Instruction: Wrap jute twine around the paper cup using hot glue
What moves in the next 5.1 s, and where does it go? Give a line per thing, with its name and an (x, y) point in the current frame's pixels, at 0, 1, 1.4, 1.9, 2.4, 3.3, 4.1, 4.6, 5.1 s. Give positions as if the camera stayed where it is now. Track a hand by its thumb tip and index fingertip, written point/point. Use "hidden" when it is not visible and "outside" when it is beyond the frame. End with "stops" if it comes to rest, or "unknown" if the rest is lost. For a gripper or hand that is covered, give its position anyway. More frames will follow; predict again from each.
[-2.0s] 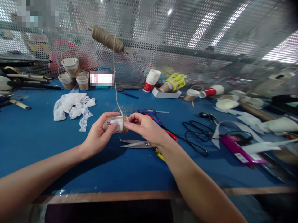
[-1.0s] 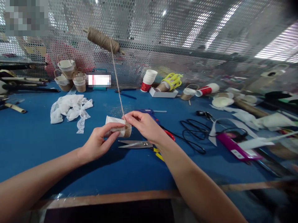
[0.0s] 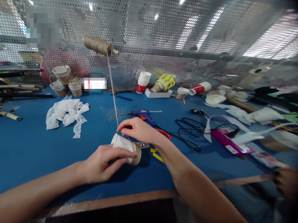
white paper cup with twine wrapping: (127, 149) (127, 149) (128, 154) (117, 134) (115, 132) (115, 134) (114, 133) (112, 127) (111, 126)
blue hot glue gun: (144, 116) (144, 116) (144, 116) (144, 116) (143, 114) (143, 114) (142, 123) (144, 124) (144, 126)
jute twine strand: (116, 113) (114, 93) (109, 109) (109, 100) stops
spool of jute twine: (98, 46) (92, 44) (95, 41) (96, 47) stops
left hand: (124, 159)/(134, 157) (125, 156)/(134, 154) (126, 157)/(133, 156) (116, 134)/(120, 128) (116, 135)/(118, 123) (115, 136)/(119, 128) (113, 129)/(114, 126) (112, 131)/(113, 125) (111, 130)/(113, 124)
right hand: (124, 132)/(118, 134) (115, 87)/(110, 86) (109, 137)/(108, 135) (126, 108)/(124, 111) (143, 116)/(145, 113) (137, 124)/(138, 126) (139, 132)/(150, 140) (140, 133)/(153, 141) (141, 134)/(151, 140)

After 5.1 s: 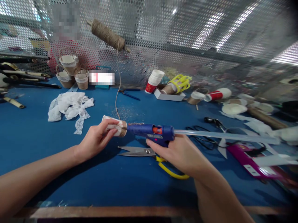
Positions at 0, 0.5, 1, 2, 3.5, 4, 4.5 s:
left hand: (115, 130)/(118, 124) (115, 130)/(119, 125) (114, 130)/(118, 126) (114, 129)/(118, 125) (115, 137)/(121, 134) (114, 132)/(117, 128) (113, 130)/(116, 126)
right hand: (148, 140)/(160, 148) (151, 137)/(151, 143) (151, 139)/(154, 145) (150, 141)/(157, 148) (151, 138)/(165, 152) (149, 140)/(166, 152) (149, 141)/(161, 150)

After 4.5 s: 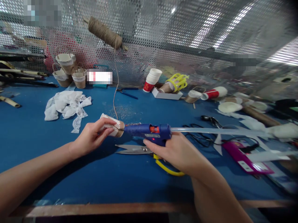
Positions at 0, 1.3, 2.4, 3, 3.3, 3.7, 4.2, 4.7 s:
white paper cup with twine wrapping: (113, 126) (112, 126) (113, 126) (114, 129) (113, 127) (113, 126) (113, 128) (120, 145)
blue hot glue gun: (151, 132) (154, 130) (151, 131) (153, 126) (154, 120) (152, 109) (143, 113) (149, 117)
left hand: (110, 129)/(114, 125) (112, 132)/(116, 128) (110, 127)/(114, 124) (113, 135)/(117, 133) (111, 132)/(116, 130) (111, 129)/(114, 126) (113, 134)/(118, 131) (120, 158)/(129, 158)
right hand: (146, 139)/(158, 148) (147, 137)/(158, 148) (144, 139)/(155, 148) (145, 135)/(159, 146) (145, 132)/(156, 142) (148, 112)/(148, 116) (138, 111)/(138, 113) (114, 125)/(112, 129)

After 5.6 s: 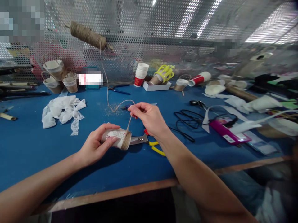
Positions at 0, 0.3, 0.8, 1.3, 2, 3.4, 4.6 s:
white paper cup with twine wrapping: (118, 139) (119, 138) (118, 137) (116, 136) (114, 134) (108, 124) (117, 132)
jute twine strand: (112, 110) (112, 111) (112, 112) (109, 108) (108, 100) (106, 96) (106, 96)
left hand: (116, 137)/(118, 128) (115, 140)/(119, 132) (112, 140)/(117, 134) (111, 137)/(114, 130) (110, 129)/(112, 124) (106, 121)/(107, 115) (116, 136)/(120, 124)
right hand: (129, 107)/(130, 112) (126, 110)/(128, 115) (121, 115)/(124, 120) (115, 123)/(119, 127) (120, 129)/(119, 130) (121, 114)/(124, 122) (123, 112)/(116, 116)

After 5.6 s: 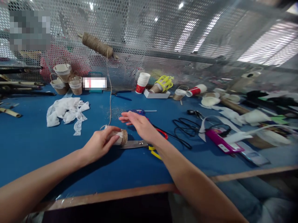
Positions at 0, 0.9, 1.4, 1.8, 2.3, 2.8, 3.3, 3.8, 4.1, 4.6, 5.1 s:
white paper cup with twine wrapping: (116, 136) (114, 130) (112, 126) (112, 126) (111, 126) (113, 127) stops
blue hot glue gun: (138, 113) (148, 111) (146, 119) (146, 121) stops
left hand: (117, 135)/(121, 131) (112, 134)/(118, 130) (111, 130)/(115, 126) (112, 130)/(115, 127) (110, 128)/(114, 125) (113, 131)/(116, 128) stops
right hand: (128, 111)/(121, 115) (141, 118)/(143, 121) (138, 128)/(148, 137) (139, 130)/(149, 136) (139, 132)/(151, 138) (140, 130)/(155, 139) (140, 132)/(155, 140) stops

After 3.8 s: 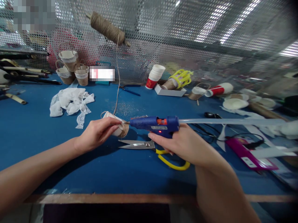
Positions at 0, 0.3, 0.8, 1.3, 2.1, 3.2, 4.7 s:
white paper cup with twine wrapping: (116, 125) (116, 125) (116, 126) (117, 125) (118, 127) (117, 127) (122, 138)
blue hot glue gun: (157, 125) (157, 124) (157, 124) (157, 124) (158, 122) (157, 122) (148, 112)
left hand: (117, 126)/(121, 124) (117, 126)/(120, 123) (117, 126)/(120, 124) (117, 128)/(121, 126) (118, 134)/(122, 131) (119, 133)/(122, 131) (122, 145)/(128, 143)
right hand: (148, 133)/(165, 144) (148, 134)/(165, 145) (148, 134)/(164, 145) (148, 134)/(166, 146) (149, 132)/(162, 141) (148, 131)/(159, 140) (120, 127)/(123, 128)

